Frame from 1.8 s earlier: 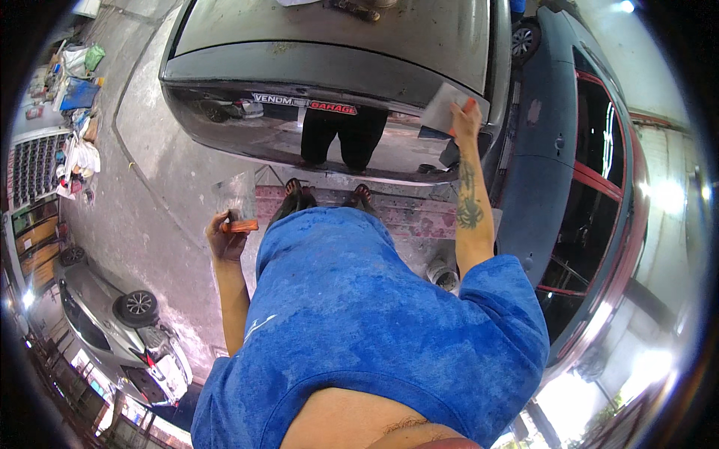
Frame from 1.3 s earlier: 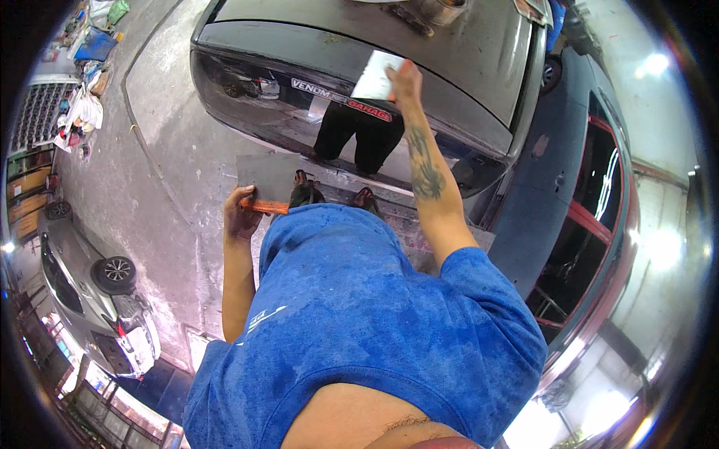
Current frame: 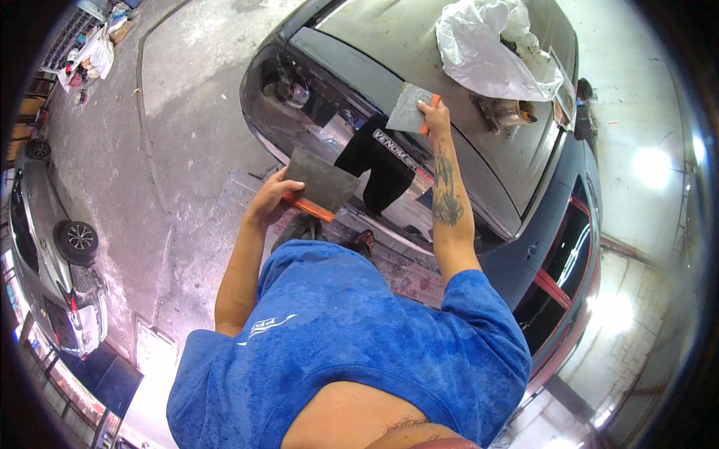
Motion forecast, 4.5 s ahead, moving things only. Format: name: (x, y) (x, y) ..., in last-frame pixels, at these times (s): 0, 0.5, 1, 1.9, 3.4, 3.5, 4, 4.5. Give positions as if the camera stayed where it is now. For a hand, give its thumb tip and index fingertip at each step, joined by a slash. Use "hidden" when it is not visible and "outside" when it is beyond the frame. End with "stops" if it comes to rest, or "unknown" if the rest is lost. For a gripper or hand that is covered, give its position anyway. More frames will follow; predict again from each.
metal putty scraper with orange handle: (319, 185) (383, 170) (391, 195) (405, 204) (281, 210) stops
metal putty scraper with orange handle: (413, 110) (420, 197) (435, 162) (381, 105) hidden hidden hidden hidden
left hand: (300, 185)/(308, 167) (370, 168)/(385, 147) (369, 189)/(383, 166) (385, 202)/(402, 180) (263, 208)/(282, 180) (263, 203)/(283, 176) (263, 210)/(283, 183) (261, 209)/(278, 183)
right hand: (419, 103)/(423, 98) (432, 231)/(422, 200) (446, 174)/(431, 169) (534, 114)/(522, 95) (424, 119)/(426, 122) (427, 119)/(428, 122) (433, 123)/(430, 122) (437, 125)/(433, 115)

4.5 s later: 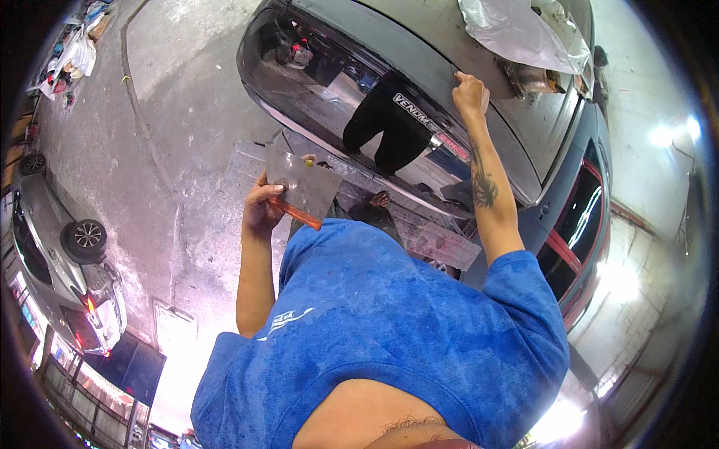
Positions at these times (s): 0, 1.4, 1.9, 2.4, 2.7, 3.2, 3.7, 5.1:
metal putty scraper with orange handle: (301, 186) (314, 189) (315, 185) (321, 194) (314, 196) (331, 206) (376, 223) (375, 231)
metal putty scraper with orange handle: hidden (468, 104) (479, 116) (465, 126) (443, 98) (537, 163) (538, 157) (530, 124)
left hand: (279, 192)/(294, 159) (288, 188)/(303, 162) (288, 184)/(306, 159) (303, 187)/(318, 166) (298, 190)/(311, 168) (316, 197)/(327, 178) (369, 215)/(373, 205) (364, 223)/(371, 216)
right hand: (460, 88)/(454, 77) (475, 95)/(474, 94) (486, 109)/(485, 108) (475, 117)/(477, 118) (452, 87)/(454, 93) (537, 150)/(540, 149) (536, 144)/(538, 138) (519, 108)/(523, 101)

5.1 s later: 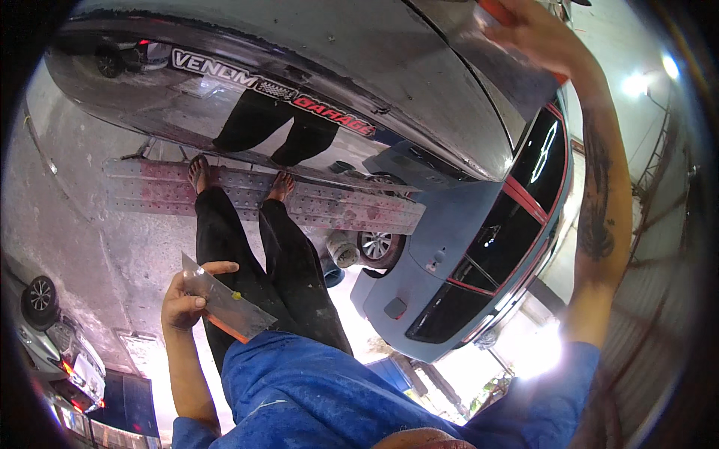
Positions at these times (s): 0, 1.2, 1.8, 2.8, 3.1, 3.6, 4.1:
metal putty scraper with orange handle: (228, 303) (230, 303) (257, 304) (250, 306) stops
metal putty scraper with orange handle: (508, 58) hidden hidden (482, 61) (470, 50) (482, 66) (494, 81)
left hand: (203, 305)/(221, 274) (207, 305)/(222, 271) (233, 307)/(248, 275) (226, 308)/(245, 283) (224, 309)/(241, 283) (222, 307)/(233, 293) (220, 305)/(241, 279)
right hand: (483, 25)/(491, 13) (491, 41)/(499, 38) (499, 65)/(502, 64) (489, 61)/(477, 52) (492, 58)/(480, 48) (498, 66)/(487, 57) (510, 83)/(502, 73)

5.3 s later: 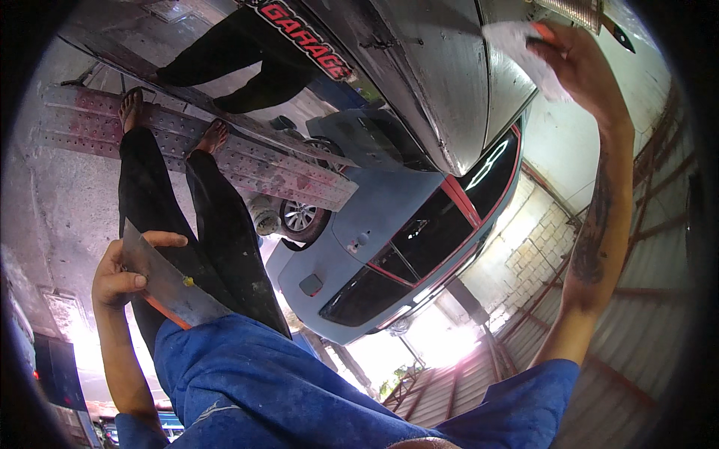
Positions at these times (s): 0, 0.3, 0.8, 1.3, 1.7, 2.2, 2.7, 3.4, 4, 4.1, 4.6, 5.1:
metal putty scraper with orange handle: (173, 284) (185, 284) (206, 281) (212, 281) (215, 276) (216, 276) (225, 274) stops
metal putty scraper with orange handle: (524, 53) (519, 84) (512, 88) (496, 133) (492, 133) (489, 148) (490, 153) (495, 162) (494, 160) (493, 160) (492, 159) (496, 165)
left hand: (142, 290)/(168, 246) (156, 290)/(178, 249) (177, 283)/(194, 243) (186, 284)/(204, 245) (192, 278)/(205, 245) (195, 274)/(209, 241) (202, 273)/(218, 240) (203, 270)/(218, 240) (203, 270)/(221, 247) (202, 269)/(219, 249) (198, 271)/(216, 243) (201, 272)/(218, 242)
right hand: (535, 46)/(533, 30) (527, 72)/(527, 59) (519, 89)/(515, 78) (507, 134)/(503, 121) (503, 147)/(501, 140) (502, 157)/(500, 151) (499, 165)/(498, 161) (504, 172)/(504, 169) (502, 171)/(501, 167) (501, 170)/(500, 166) (501, 171)/(500, 166) (505, 177)/(503, 171)

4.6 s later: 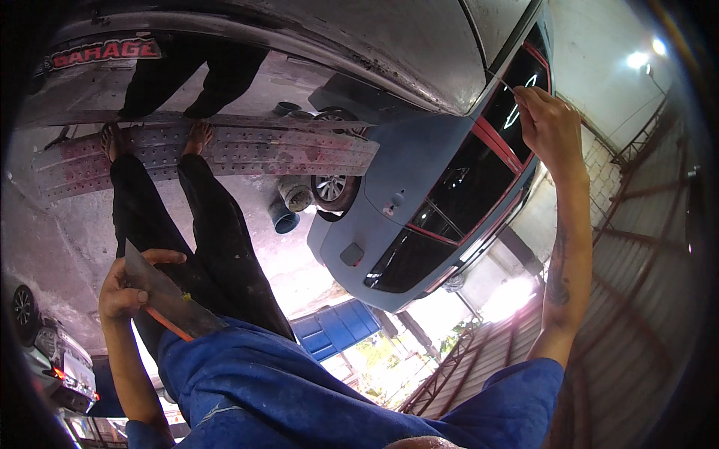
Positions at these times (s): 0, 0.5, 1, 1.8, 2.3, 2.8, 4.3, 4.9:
metal putty scraper with orange handle: (171, 296) (173, 298) (171, 300) (172, 303) (172, 303) (145, 305) (145, 312) (143, 312)
metal putty scraper with orange handle: (503, 83) (511, 91) (508, 83) (509, 83) (503, 86) (543, 113) (503, 122) (448, 91)
left hand: (141, 301)/(165, 264) (144, 301)/(166, 263) (142, 304)/(166, 265) (144, 310)/(170, 268) (144, 307)/(167, 269) (118, 310)/(136, 259) stops
right hand: (521, 99)/(518, 92) (529, 107)/(524, 99) (519, 98)/(521, 94) (522, 95)/(518, 88) (520, 97)/(520, 94) (562, 112)/(559, 116) (530, 110)/(525, 107) (470, 96)/(465, 91)

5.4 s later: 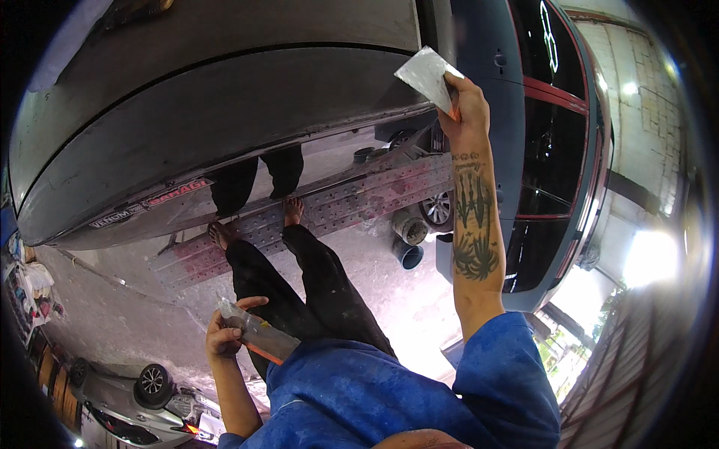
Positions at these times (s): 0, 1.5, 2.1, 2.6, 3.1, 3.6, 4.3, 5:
metal putty scraper with orange handle: (431, 81) (433, 80) (433, 74) (438, 77) (517, 62) (420, 82) (413, 84) (399, 89)
right hand: (448, 75)/(443, 71) (450, 67)/(450, 65) (451, 63)/(453, 62) (454, 64)/(455, 63) (534, 66)/(527, 65) (443, 77)/(446, 80) (439, 75)/(440, 79) (427, 78)/(429, 79)

